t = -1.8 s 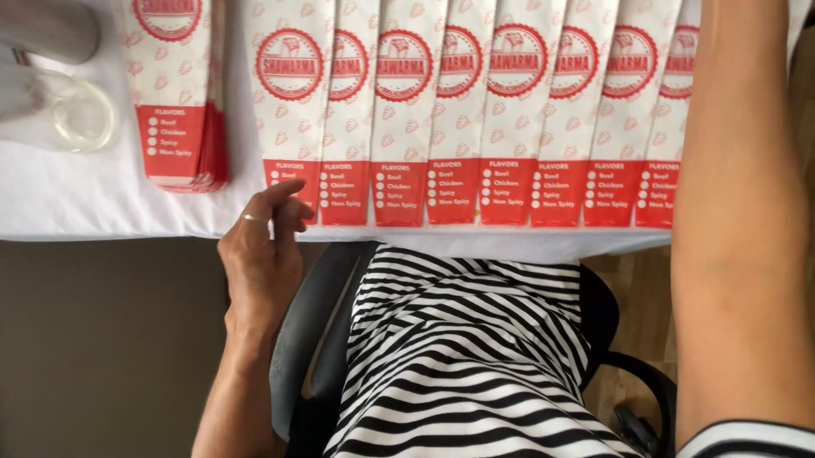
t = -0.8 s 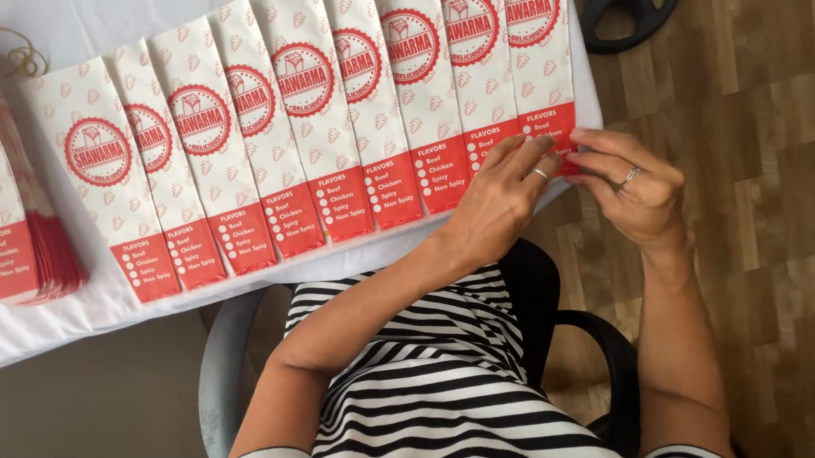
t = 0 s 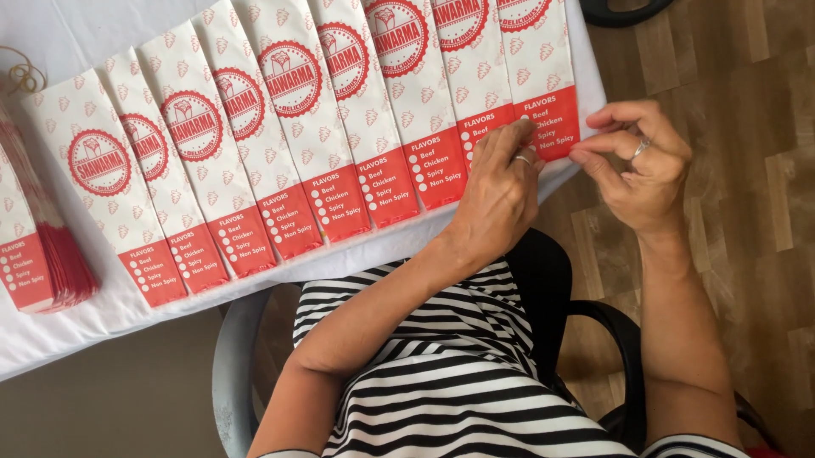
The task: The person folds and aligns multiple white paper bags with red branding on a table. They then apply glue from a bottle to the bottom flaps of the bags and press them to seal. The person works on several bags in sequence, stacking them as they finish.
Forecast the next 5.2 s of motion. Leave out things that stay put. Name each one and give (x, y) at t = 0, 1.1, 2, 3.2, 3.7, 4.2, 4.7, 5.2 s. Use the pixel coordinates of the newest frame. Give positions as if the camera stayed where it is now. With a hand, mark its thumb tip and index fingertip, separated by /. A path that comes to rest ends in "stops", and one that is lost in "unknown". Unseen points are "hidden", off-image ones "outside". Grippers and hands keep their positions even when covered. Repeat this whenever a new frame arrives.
left hand: (540, 158)/(530, 167) (528, 159)/(537, 126) (474, 187)/(470, 174) (481, 187)/(477, 189) (479, 179)/(473, 185) (477, 184)/(473, 172) (491, 181)/(474, 156) (480, 175)/(473, 155)
right hand: (571, 145)/(580, 144) (585, 128)/(590, 115) (495, 181)/(496, 166) (520, 175)/(519, 173) (515, 164)/(522, 168) (488, 166)/(519, 149) (511, 156)/(523, 153) (506, 153)/(519, 146)

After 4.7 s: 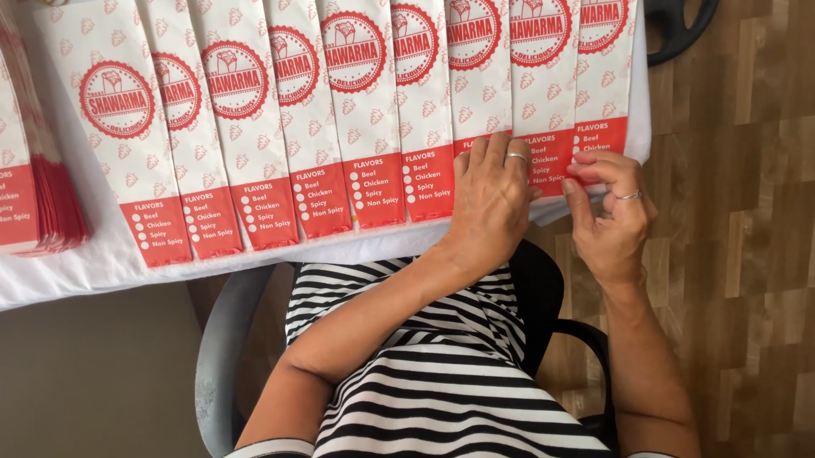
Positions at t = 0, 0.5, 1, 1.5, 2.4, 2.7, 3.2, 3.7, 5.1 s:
left hand: (530, 196)/(523, 169) (522, 188)/(523, 168) (532, 210)/(522, 187) (468, 206)/(464, 209) (470, 204)/(465, 212) (472, 202)/(469, 204) (466, 197)/(473, 198) (468, 198)/(475, 199) (412, 222)/(409, 221)
right hand: (565, 175)/(578, 175) (562, 173)/(576, 168) (561, 177)/(560, 170) (500, 202)/(503, 189) (504, 195)/(510, 197) (503, 190)/(519, 196) (504, 182)/(512, 185) (486, 183)/(507, 178) (442, 215)/(444, 213)

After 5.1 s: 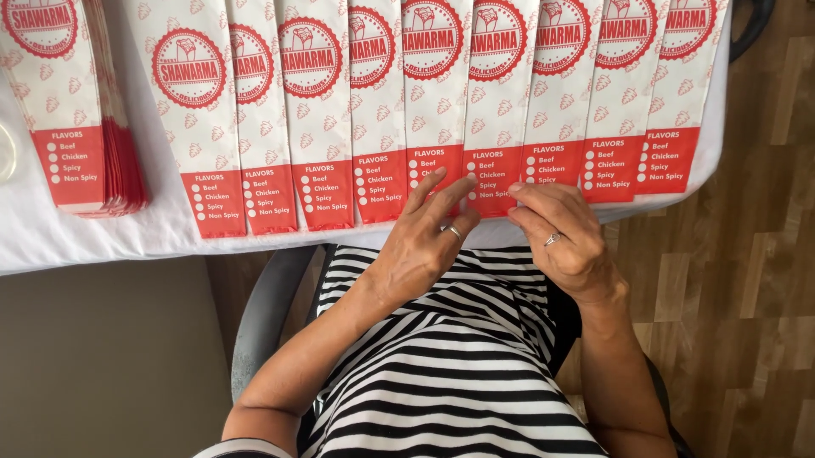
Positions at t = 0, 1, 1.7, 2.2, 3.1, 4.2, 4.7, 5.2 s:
left hand: (476, 215)/(473, 214) (466, 201)/(468, 205) (469, 199)/(469, 189) (419, 218)/(422, 208) (413, 220)/(409, 218) (411, 206)/(410, 204) (417, 205)/(415, 200) (423, 207)/(421, 200)
right hand: (509, 210)/(510, 208) (512, 189)/(518, 182) (491, 195)/(511, 183) (451, 217)/(455, 199) (452, 213)/(451, 213) (450, 197)/(453, 190) (431, 204)/(450, 186) (454, 199)/(451, 185)

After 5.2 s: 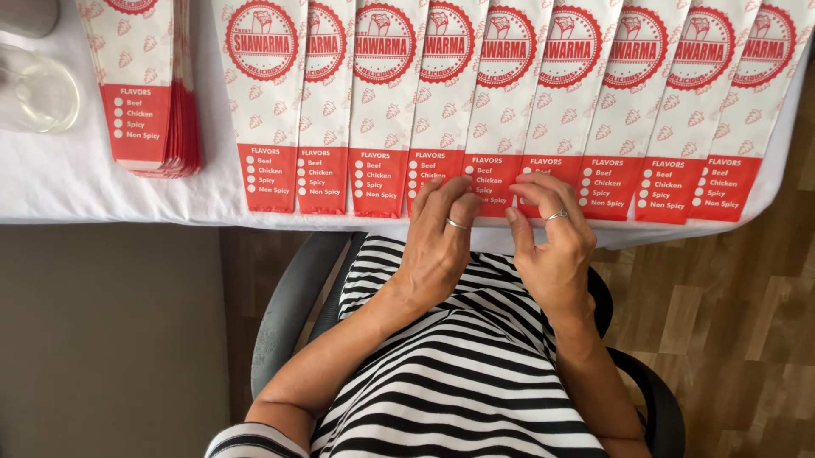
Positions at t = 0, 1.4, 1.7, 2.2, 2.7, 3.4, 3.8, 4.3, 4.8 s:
left hand: (476, 205)/(477, 198) (411, 208)/(403, 209) (410, 208)/(403, 205) (430, 204)/(406, 195) (407, 200)/(405, 194) (351, 222)/(352, 217) (350, 218)/(354, 214) (357, 207)/(351, 210) (347, 202)/(346, 191)
right hand: (511, 200)/(511, 185) (442, 208)/(450, 213) (439, 202)/(446, 197) (442, 205)/(439, 194) (443, 200)/(440, 188) (386, 223)/(385, 217) (386, 217)/(390, 217) (385, 203)/(391, 212) (388, 205)/(381, 198)

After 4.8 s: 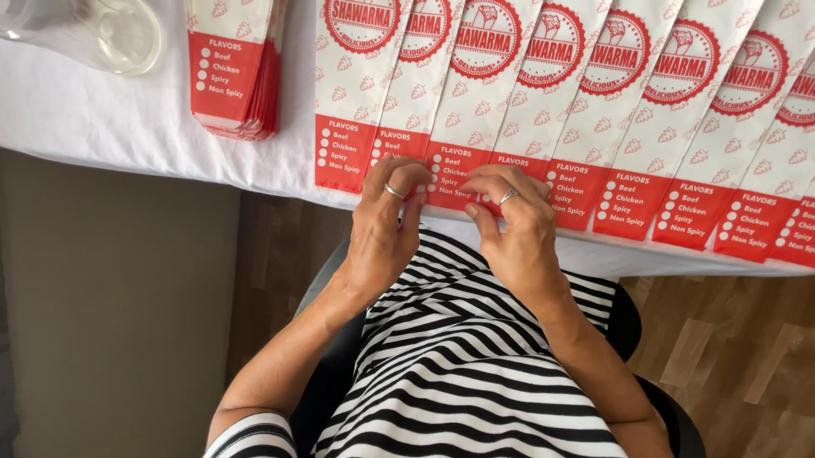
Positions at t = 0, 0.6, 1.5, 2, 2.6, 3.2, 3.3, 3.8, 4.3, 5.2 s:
left hand: (425, 190)/(429, 178) (427, 207)/(425, 193) (365, 194)/(368, 190) (373, 191)/(365, 194) (357, 184)/(355, 183) (370, 187)/(357, 181) (379, 186)/(357, 179) (378, 217)/(386, 214) (378, 233)/(382, 221) (310, 190)/(311, 166)
right hand: (466, 199)/(464, 190) (474, 200)/(463, 193) (401, 197)/(405, 198) (403, 193)/(413, 203) (407, 192)/(401, 186) (395, 192)/(402, 185) (398, 193)/(401, 184) (399, 193)/(402, 186) (399, 194)/(402, 186) (337, 192)/(338, 179)

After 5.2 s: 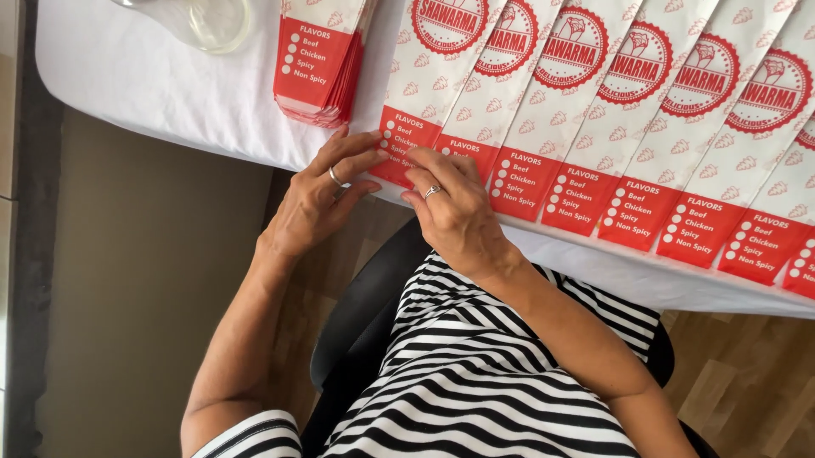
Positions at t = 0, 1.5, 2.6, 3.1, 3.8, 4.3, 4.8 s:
left hand: (382, 180)/(388, 156) (389, 171)/(367, 167) (379, 161)/(358, 152) (387, 162)/(356, 153) (416, 175)/(373, 156) (377, 174)/(374, 176) (538, 266)/(544, 261)
right hand: (405, 185)/(408, 172) (414, 177)/(423, 184) (403, 192)/(398, 181) (418, 201)/(413, 192) (419, 200)/(418, 195) (435, 211)/(440, 208) (544, 231)/(552, 228)

